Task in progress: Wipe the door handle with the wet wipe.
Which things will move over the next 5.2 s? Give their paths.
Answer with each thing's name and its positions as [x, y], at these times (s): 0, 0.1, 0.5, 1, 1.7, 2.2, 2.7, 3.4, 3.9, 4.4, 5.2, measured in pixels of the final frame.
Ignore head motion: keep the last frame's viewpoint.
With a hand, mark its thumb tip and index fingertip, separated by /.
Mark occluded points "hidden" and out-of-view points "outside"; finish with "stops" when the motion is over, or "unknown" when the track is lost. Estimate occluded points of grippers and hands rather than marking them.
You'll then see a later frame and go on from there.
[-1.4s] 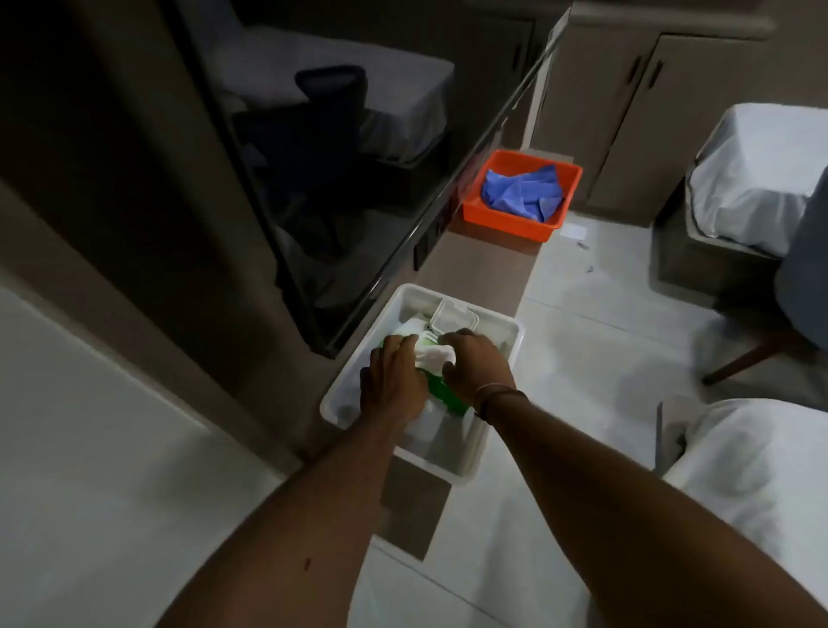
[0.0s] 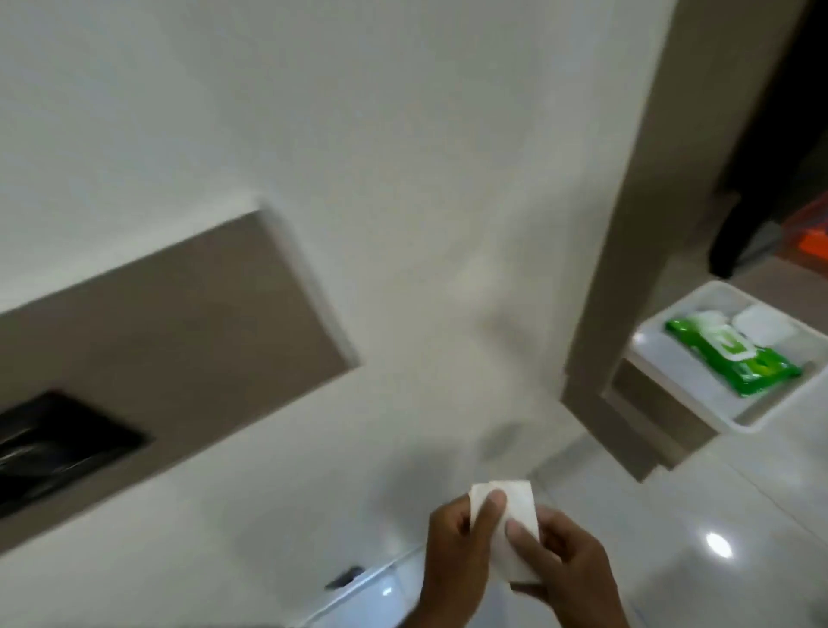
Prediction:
white wet wipe: [508, 524] [444, 576] outside outside outside outside outside outside outside outside outside
left hand: [505, 494]/[511, 519] [429, 558]/[435, 571] outside outside outside outside outside outside outside outside outside
right hand: [507, 527]/[508, 521] [426, 595]/[419, 601] outside outside outside outside outside outside outside outside outside

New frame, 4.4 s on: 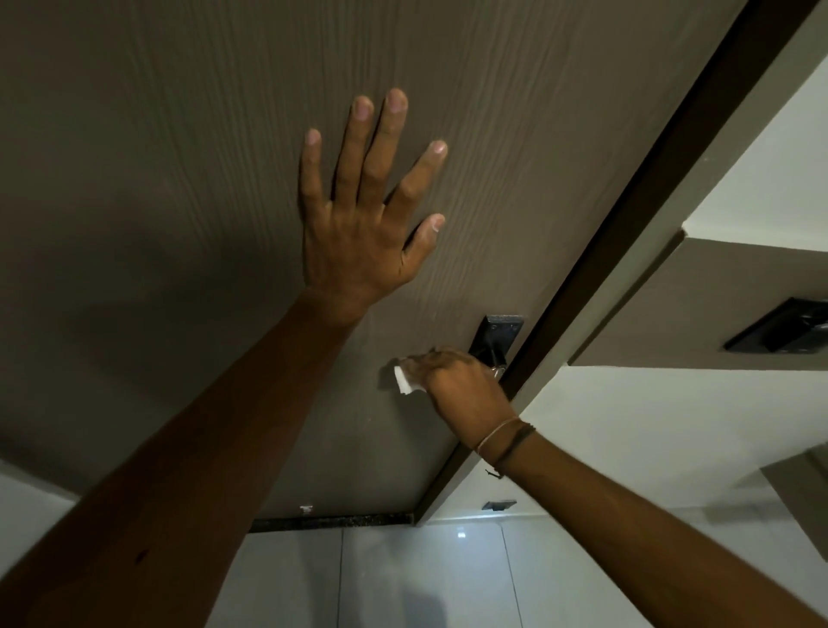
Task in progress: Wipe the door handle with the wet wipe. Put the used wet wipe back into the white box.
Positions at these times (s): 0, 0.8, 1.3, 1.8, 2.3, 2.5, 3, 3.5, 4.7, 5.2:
white wet wipe: [406, 378] [476, 362] [499, 364] [492, 376] [445, 364] [459, 365] [435, 362] [388, 376] outside outside
left hand: [432, 205]/[417, 135] [423, 204]/[409, 137] [426, 203]/[417, 131] [425, 204]/[413, 132] [423, 199]/[411, 132] [426, 202]/[413, 136] [425, 202]/[412, 139] [430, 206]/[423, 129] outside outside
right hand: [434, 392]/[415, 370] [497, 389]/[491, 357] [494, 390]/[503, 371] [492, 381]/[484, 374] [446, 379]/[439, 362] [457, 377]/[451, 360] [433, 376]/[428, 359] [397, 378]/[375, 377] outside outside

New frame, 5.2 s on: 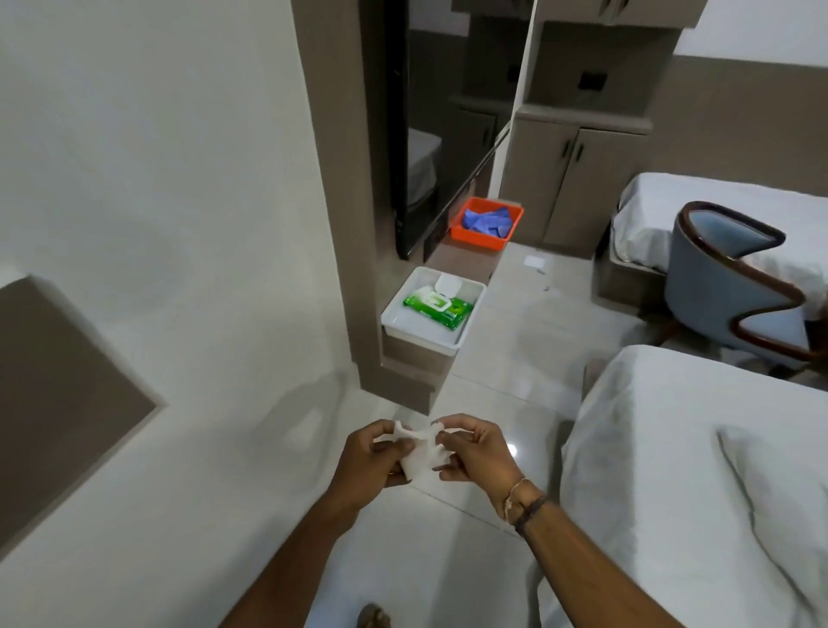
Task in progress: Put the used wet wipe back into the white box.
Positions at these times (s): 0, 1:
white wet wipe: [419, 449] [446, 306]
left hand: [408, 442]/[410, 433] [434, 313]/[438, 305]
right hand: [440, 438]/[432, 431] [451, 306]/[451, 299]

